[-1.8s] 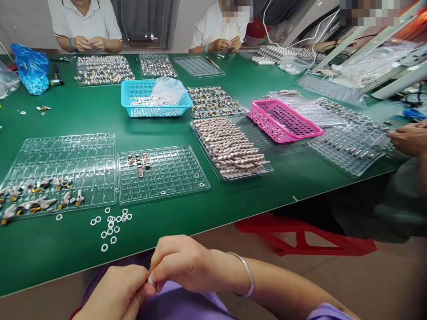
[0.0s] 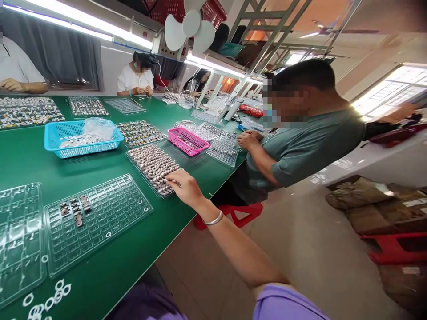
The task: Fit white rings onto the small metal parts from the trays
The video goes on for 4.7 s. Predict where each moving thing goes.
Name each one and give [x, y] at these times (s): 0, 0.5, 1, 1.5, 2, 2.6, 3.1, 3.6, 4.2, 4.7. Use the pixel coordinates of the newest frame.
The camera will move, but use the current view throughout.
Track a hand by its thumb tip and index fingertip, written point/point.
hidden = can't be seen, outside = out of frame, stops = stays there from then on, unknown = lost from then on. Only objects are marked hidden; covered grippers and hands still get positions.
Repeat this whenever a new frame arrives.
white earbud-shaped part with yellow tab: hidden hidden hidden hidden outside [70, 317] outside outside outside outside
right hand: [169, 182]/[165, 181] [167, 183]/[163, 183] [171, 189]/[167, 187] [141, 236]/[128, 238] [126, 260]/[111, 266] outside outside outside outside outside

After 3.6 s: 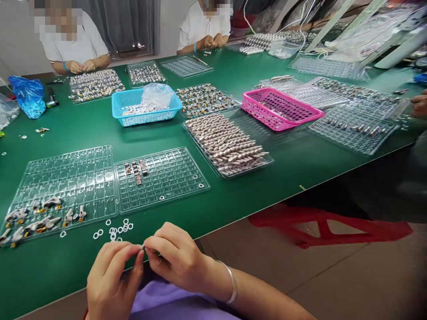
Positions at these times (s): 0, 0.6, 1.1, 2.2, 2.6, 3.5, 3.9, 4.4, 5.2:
white earbud-shaped part with yellow tab: [145, 249] [160, 276] [163, 280] [164, 279] [168, 222] [171, 227] [159, 242] [156, 254] [156, 245]
small white ring: hidden [153, 286] [154, 292] [155, 293] [136, 255] [114, 206] stops
left hand: [137, 253]/[141, 252] [153, 286]/[147, 286] [152, 280]/[150, 296] [136, 290]/[152, 303] [114, 213]/[117, 210] [149, 222]/[152, 222] [150, 238]/[150, 235] [148, 249]/[143, 235] [148, 253]/[149, 245]
right hand: [150, 250]/[146, 251] [162, 282]/[158, 292] [158, 293]/[163, 300] [171, 290]/[162, 294] [170, 223]/[167, 223] [162, 229]/[163, 231] [159, 246]/[158, 247] [159, 260]/[153, 260] [153, 248]/[155, 252]

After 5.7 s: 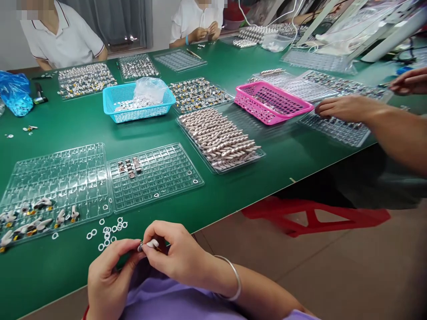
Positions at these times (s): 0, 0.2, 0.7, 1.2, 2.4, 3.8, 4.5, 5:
white earbud-shaped part with yellow tab: [148, 245] [148, 240] [149, 240] [140, 247] [142, 246] [142, 252] [144, 257] [145, 253]
left hand: [137, 254]/[140, 246] [136, 254]/[140, 247] [135, 253]/[141, 248] [137, 245]/[140, 243] [138, 251]/[131, 253] [146, 255]/[145, 247] [141, 261]/[147, 254] [137, 256]/[143, 249]
right hand: [147, 249]/[148, 252] [144, 248]/[145, 238] [138, 251]/[142, 248] [138, 242]/[138, 246] [145, 263]/[142, 241] [141, 261]/[137, 251] [148, 252]/[140, 250] [148, 264]/[145, 255]

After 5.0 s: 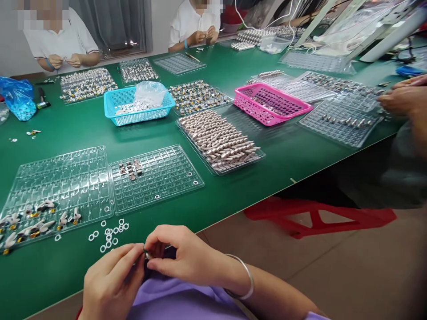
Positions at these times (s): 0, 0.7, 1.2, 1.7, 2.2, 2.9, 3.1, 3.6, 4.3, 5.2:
white earbud-shaped part with yellow tab: [147, 254] [146, 252] [144, 257] [145, 259] [145, 260] [145, 261] [146, 261] [144, 262] [145, 263] [148, 273]
left hand: [139, 257]/[144, 250] [138, 258]/[147, 246] [145, 259]/[143, 263] [144, 260]/[144, 289] [147, 264]/[142, 290] [146, 265]/[145, 293] [145, 264]/[146, 288] [146, 267]/[150, 289] [146, 269]/[148, 289] [150, 274]/[151, 301]
right hand: [150, 265]/[146, 256] [150, 253]/[144, 253] [150, 259]/[145, 263] [149, 262]/[142, 264] [147, 265]/[145, 261] [149, 266]/[144, 262] [150, 263]/[145, 260] [154, 263]/[144, 263] [155, 264]/[144, 267] [156, 271]/[147, 280]

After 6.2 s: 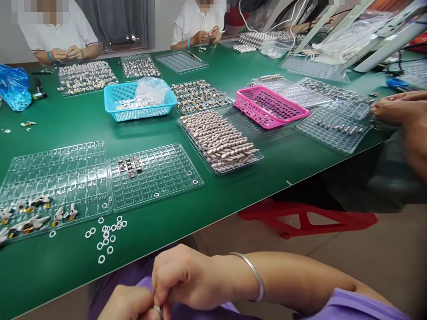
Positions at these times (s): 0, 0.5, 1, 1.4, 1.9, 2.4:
white earbud-shaped part with yellow tab: [158, 308] [164, 306] [155, 277] [151, 263] stops
right hand: [153, 295]/[168, 317] [155, 306]/[167, 309] [154, 280]/[161, 277] [155, 266]/[151, 264] [156, 264]/[148, 262] [154, 264]/[147, 265]

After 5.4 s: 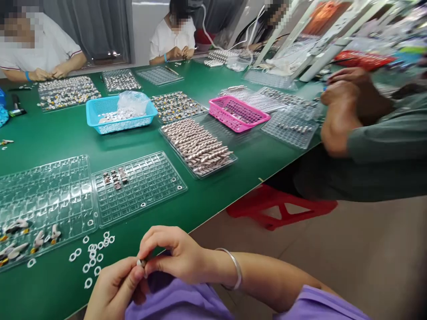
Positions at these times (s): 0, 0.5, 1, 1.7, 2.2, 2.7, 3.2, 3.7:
white earbud-shaped part with yellow tab: [141, 264] [195, 158] hidden hidden hidden hidden hidden hidden
white earbud-shaped part with yellow tab: hidden hidden hidden [17, 233] [114, 251] [123, 253] [123, 255] [135, 252]
right hand: [139, 276]/[140, 269] [200, 157]/[195, 159] [198, 160]/[192, 161] [172, 208]/[162, 210] [119, 254]/[113, 253] [126, 260]/[124, 256] [130, 255]/[121, 261] [131, 255]/[124, 260]

